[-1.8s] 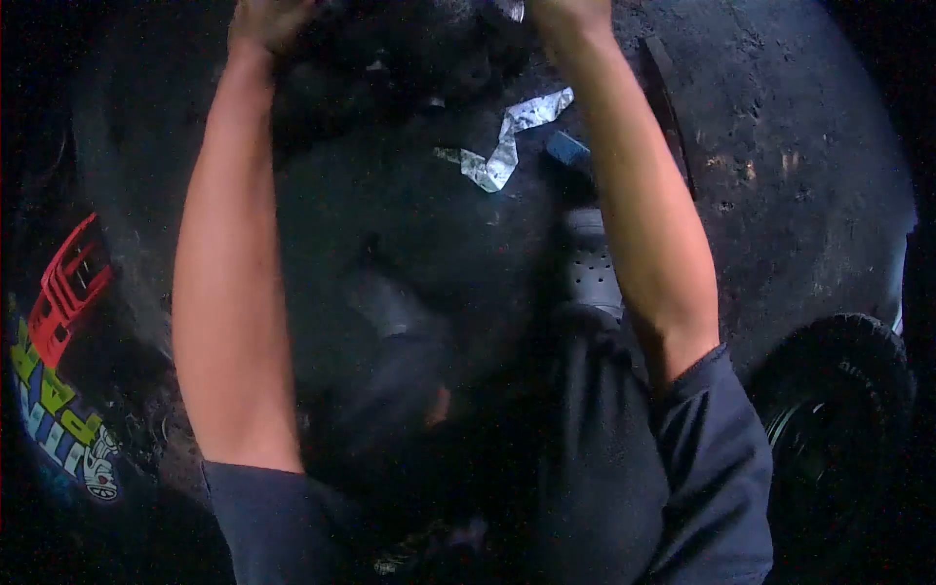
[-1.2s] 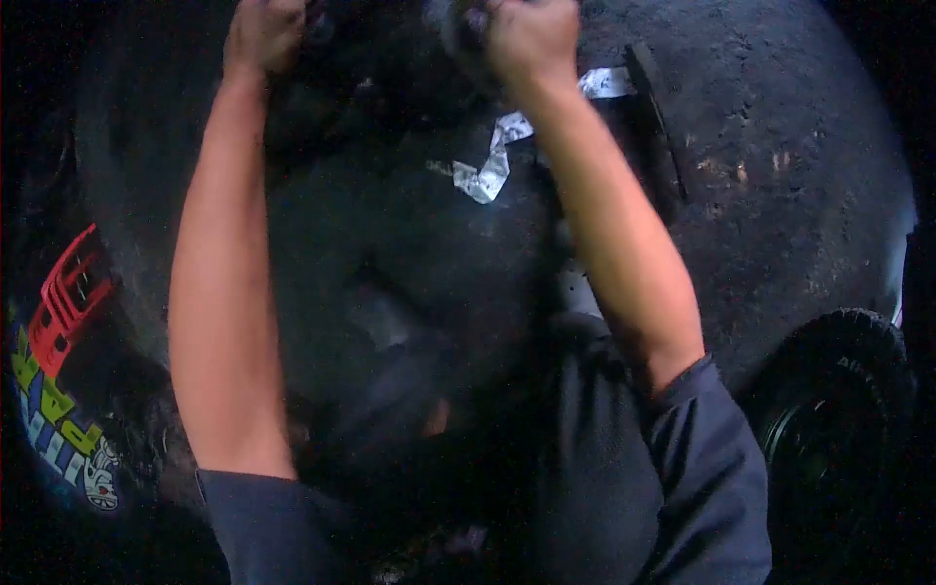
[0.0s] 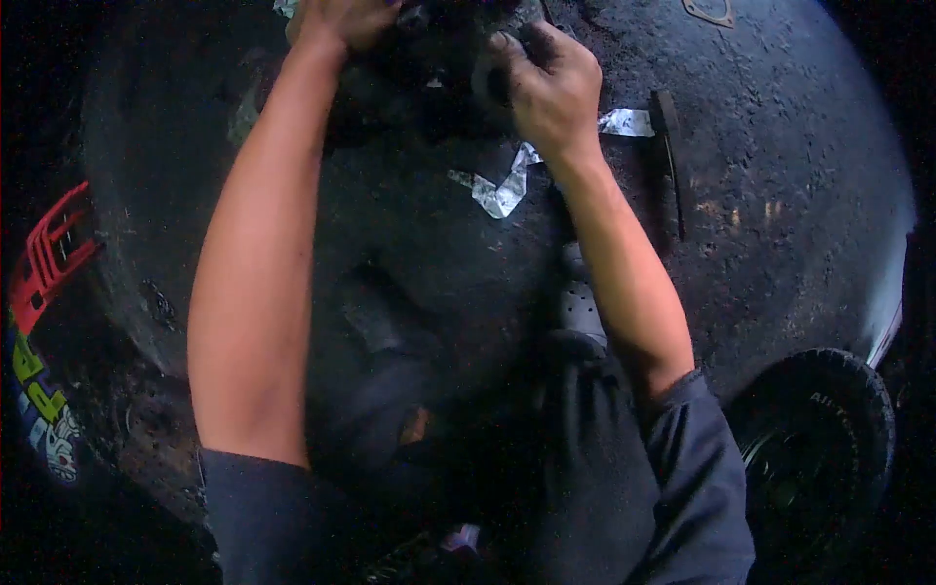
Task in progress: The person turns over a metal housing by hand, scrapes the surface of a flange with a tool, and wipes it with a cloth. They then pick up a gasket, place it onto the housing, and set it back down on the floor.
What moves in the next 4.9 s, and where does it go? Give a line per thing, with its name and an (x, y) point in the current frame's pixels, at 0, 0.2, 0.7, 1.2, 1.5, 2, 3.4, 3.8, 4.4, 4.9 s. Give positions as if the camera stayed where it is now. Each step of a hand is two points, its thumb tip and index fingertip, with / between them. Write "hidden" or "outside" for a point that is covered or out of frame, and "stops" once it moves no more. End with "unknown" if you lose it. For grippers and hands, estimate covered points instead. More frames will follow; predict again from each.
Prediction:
dark metal housing: (446, 29) (439, 36) (434, 43) (429, 53) (432, 45) (428, 44) (475, 30) (476, 29) (470, 34) (467, 17)
oval metal flange gasket: (506, 76) (494, 46) (493, 65) (487, 75) (485, 66) (492, 60) (603, 142) (610, 86) (541, 22) (523, 45)
right hand: (510, 30)/(517, 33) outside/(521, 7) (505, 29)/(515, 39) (506, 35)/(512, 45) (507, 23)/(513, 31) outside/(523, 15) (618, 102)/(607, 114) (618, 55)/(606, 70) (526, 14)/(528, 6) (506, 47)/(515, 24)

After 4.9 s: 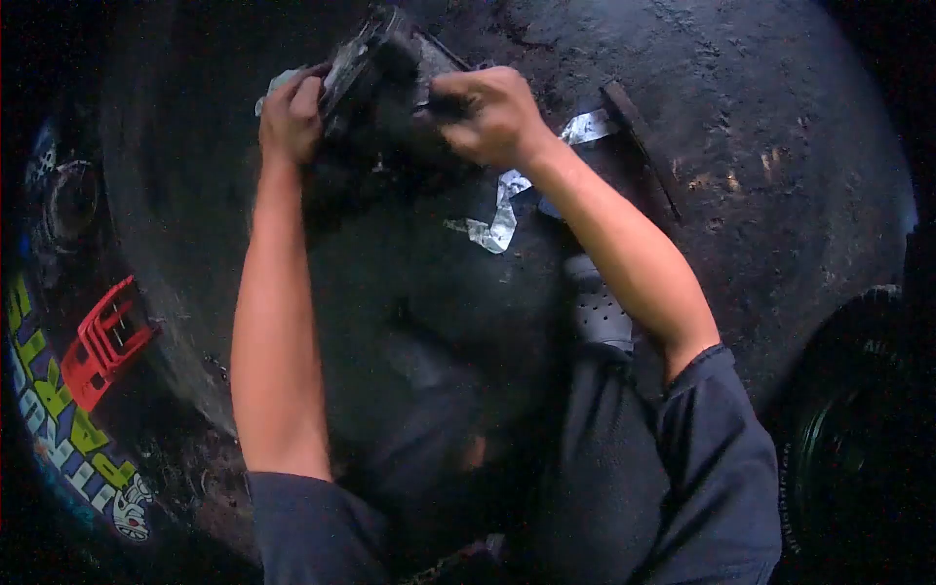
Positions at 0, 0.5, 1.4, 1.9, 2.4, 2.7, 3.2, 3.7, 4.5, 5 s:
dark metal housing: (398, 91) (408, 100) (393, 107) (387, 120) (380, 134) (382, 124) (393, 117) (400, 114) (378, 112) (388, 116)
oval metal flange gasket: (439, 105) (488, 111) (424, 94) (426, 106) (428, 118) (429, 125) (452, 118) (427, 87) (404, 133) (439, 135)
right hand: (424, 114)/(426, 90) (490, 103)/(499, 83) (440, 90)/(423, 68) unknown

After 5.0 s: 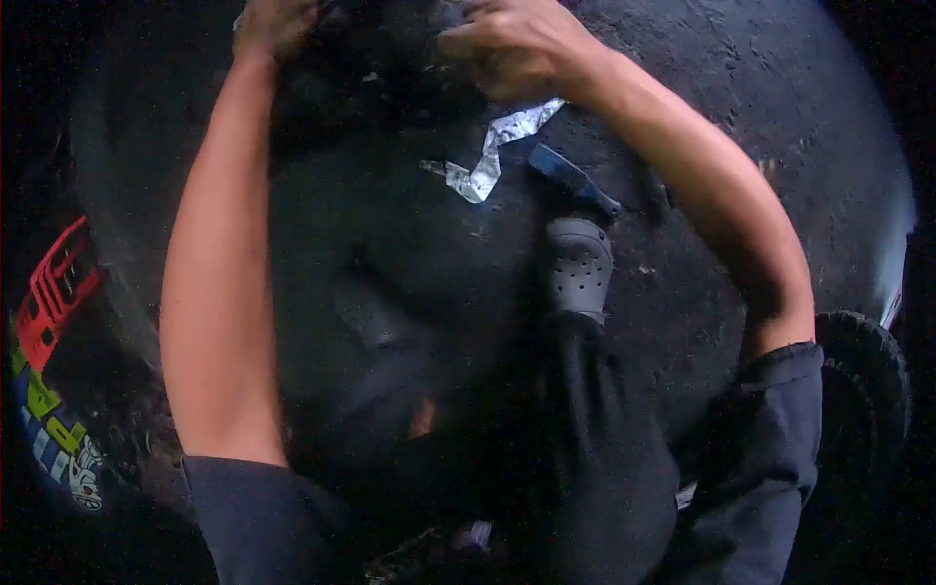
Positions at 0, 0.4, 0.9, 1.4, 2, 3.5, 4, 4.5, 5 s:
oval metal flange gasket: (450, 58) (472, 44) (506, 31) (476, 6) (454, 23) (527, 33) (517, 36) (430, 77) (500, 42)
right hand: (474, 43)/(462, 29) (465, 31)/(458, 11) outside/(516, 14) outside outside (543, 9)/outside (549, 37)/(538, 10) (481, 87)/(446, 45) (538, 53)/(526, 40)

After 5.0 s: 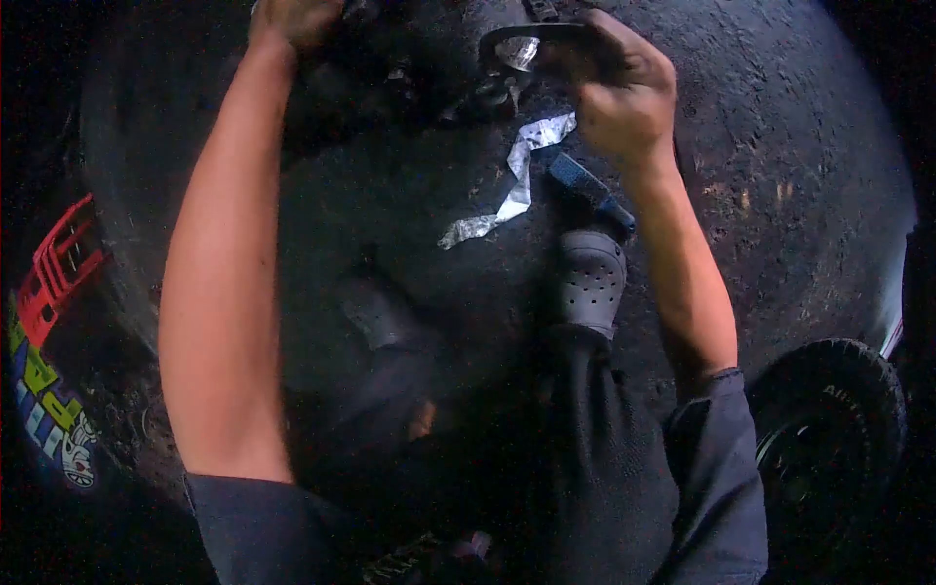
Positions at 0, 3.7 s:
oval metal flange gasket: (538, 48) (521, 237)
right hand: (577, 64)/(566, 48) (545, 264)/(532, 232)

